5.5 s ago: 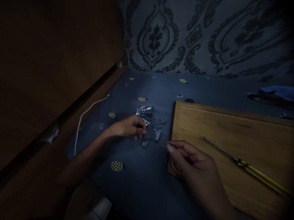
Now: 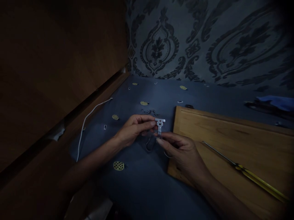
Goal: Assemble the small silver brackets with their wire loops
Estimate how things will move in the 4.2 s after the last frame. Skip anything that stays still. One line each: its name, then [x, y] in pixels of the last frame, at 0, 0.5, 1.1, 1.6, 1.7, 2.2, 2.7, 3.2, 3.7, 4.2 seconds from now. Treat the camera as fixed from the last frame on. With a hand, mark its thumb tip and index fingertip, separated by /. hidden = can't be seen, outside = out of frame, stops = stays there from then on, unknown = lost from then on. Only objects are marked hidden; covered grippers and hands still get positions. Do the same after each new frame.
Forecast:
silver T-shaped bracket: [160, 125] [161, 127] [155, 130] [157, 131] [156, 130] [153, 132] [154, 132] [157, 132] [182, 156] [208, 178]
silver bracket with wire loop: [168, 154] hidden hidden [167, 157] [166, 157] [164, 157] [164, 158] [168, 161] [194, 198] outside
left hand: [163, 124]/[161, 126] [162, 131]/[156, 126] [159, 135]/[160, 128] [160, 128]/[160, 130] [156, 125]/[157, 128] [141, 121]/[142, 123] [153, 130]/[150, 131] [155, 133]/[153, 130] [182, 148]/[169, 147] [205, 156]/[181, 157]
right hand: [154, 139]/[152, 135] [170, 141]/[156, 139] [158, 141]/[155, 139] [157, 139]/[155, 143] [156, 139]/[155, 143] [152, 141]/[151, 144] [152, 141]/[152, 144] [153, 143]/[155, 146] [174, 165]/[173, 170] [189, 182]/[186, 187]

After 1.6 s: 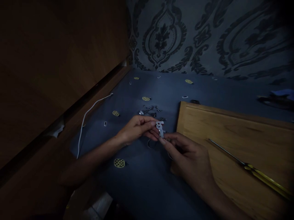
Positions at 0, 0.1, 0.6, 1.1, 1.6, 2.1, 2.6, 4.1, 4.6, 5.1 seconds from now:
silver T-shaped bracket: [160, 128] [159, 128] [157, 130] [157, 130] [161, 130] [184, 151] [204, 169] [158, 145] [157, 135] [161, 138]
silver bracket with wire loop: [170, 156] [170, 156] [167, 155] [167, 156] [172, 160] [202, 203] outside [174, 179] [172, 163] [176, 170]
left hand: [163, 125]/[163, 127] [159, 122]/[160, 125] [143, 118]/[143, 119] [155, 128]/[152, 128] [158, 131]/[156, 127] [189, 148]/[173, 146] [216, 158]/[187, 158] [161, 139]/[152, 143] [139, 113]/[144, 113] [140, 117]/[143, 118]
right hand: [160, 137]/[158, 140] [158, 137]/[158, 141] [154, 139]/[153, 142] [154, 139]/[154, 142] [155, 141]/[158, 144] [179, 167]/[177, 171] [197, 187]/[192, 190] [154, 154]/[154, 159] [154, 142]/[153, 147] [159, 147]/[159, 152]

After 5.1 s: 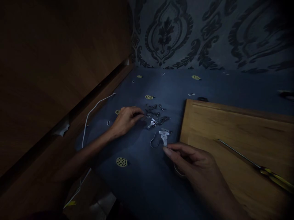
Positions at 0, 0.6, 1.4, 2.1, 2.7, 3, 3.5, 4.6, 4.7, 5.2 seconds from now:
silver T-shaped bracket: [164, 137] [169, 142] [179, 148] [181, 144] [164, 139] [170, 140] [163, 138] [173, 160] [179, 164] [208, 179]
silver T-shaped bracket: [144, 118] [155, 124] [176, 139] [164, 136] [155, 139] [157, 138] [151, 129] hidden hidden hidden
silver bracket with wire loop: [179, 171] [183, 181] [191, 183] [190, 183] [174, 171] [178, 173] [172, 167] [189, 197] [194, 202] outside
left hand: [142, 116]/[145, 117] [160, 129]/[153, 131] [166, 141]/[163, 142] [164, 139]/[156, 143] [159, 142]/[152, 148] [160, 141]/[152, 146] [152, 136]/[148, 140] [175, 141]/[162, 151] [179, 143]/[167, 153] [206, 155]/[184, 162]
right hand: [161, 147]/[162, 152] [163, 152]/[163, 157] [168, 154]/[168, 158] [171, 153]/[170, 156] [157, 147]/[158, 150] [160, 148]/[162, 149] [158, 145]/[157, 147] [165, 166]/[164, 168] [169, 169]/[167, 169] [205, 183]/[187, 173]

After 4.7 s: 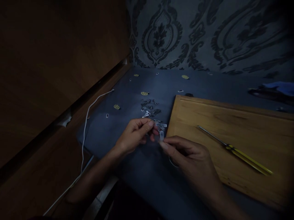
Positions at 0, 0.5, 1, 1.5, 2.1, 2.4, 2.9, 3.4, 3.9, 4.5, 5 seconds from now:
silver T-shaped bracket: [161, 131] [180, 139] [180, 139] [164, 131] [175, 128] stops
silver bracket with wire loop: [173, 163] [194, 175] [205, 162] [204, 165] [207, 171] [200, 159] [208, 164] [202, 160] stops
left hand: [164, 122]/[156, 132] [183, 129]/[169, 138] [176, 129]/[169, 137] [160, 123]/[154, 130] [231, 165]/[202, 157] [224, 159]/[194, 151] [215, 150]/[199, 159] [216, 157]/[193, 154] [217, 160]/[193, 156] [215, 159]/[194, 158] [216, 160]/[193, 156]
right hand: [156, 141]/[156, 145] [180, 147]/[171, 147] [211, 160]/[205, 143] [208, 163]/[203, 146] [208, 169]/[209, 152] [217, 159]/[208, 158] [218, 159]/[207, 167] [220, 156]/[205, 163] [213, 159]/[206, 162] [211, 155]/[208, 160] [213, 156]/[201, 157]

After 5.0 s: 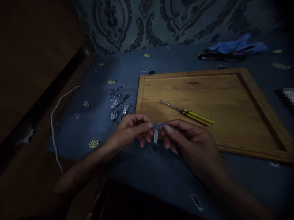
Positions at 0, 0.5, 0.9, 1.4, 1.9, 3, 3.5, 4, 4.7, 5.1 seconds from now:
silver bracket with wire loop: [157, 132] [161, 134] [160, 134] [158, 133] [142, 133] [142, 135] stops
left hand: [163, 127]/[150, 129] [166, 143]/[159, 120] [167, 151]/[160, 126] [166, 150]/[158, 127] [147, 147]/[143, 127] stops
right hand: [160, 124]/[158, 128] [161, 126]/[166, 134] [160, 126]/[165, 136] [173, 119]/[167, 122] [171, 123]/[167, 126] [155, 137]/[149, 134] [154, 138]/[146, 131] [156, 139]/[145, 133] stops

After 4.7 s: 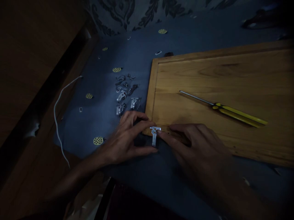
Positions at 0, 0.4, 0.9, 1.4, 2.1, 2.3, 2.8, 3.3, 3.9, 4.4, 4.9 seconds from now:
silver bracket with wire loop: [155, 135] [155, 136] [156, 137] [153, 135] [155, 137] [155, 137] [156, 138] [157, 125] [155, 133] [152, 133] [147, 128]
left hand: [158, 152]/[158, 126] [159, 152]/[157, 127] [159, 153]/[158, 127] [159, 152]/[156, 126] [159, 153]/[157, 128] [159, 155]/[157, 128] [159, 153]/[156, 129] [157, 133]/[156, 119] [156, 142]/[155, 125] [153, 142]/[152, 125] [153, 141]/[150, 118]
right hand: [173, 139]/[158, 133] [173, 142]/[158, 134] [174, 143]/[160, 134] [174, 142]/[162, 133] [173, 141]/[161, 136] [172, 142]/[158, 135] [174, 143]/[157, 135] outside [264, 57]/[273, 43] outside/[285, 51] [197, 139]/[183, 134]

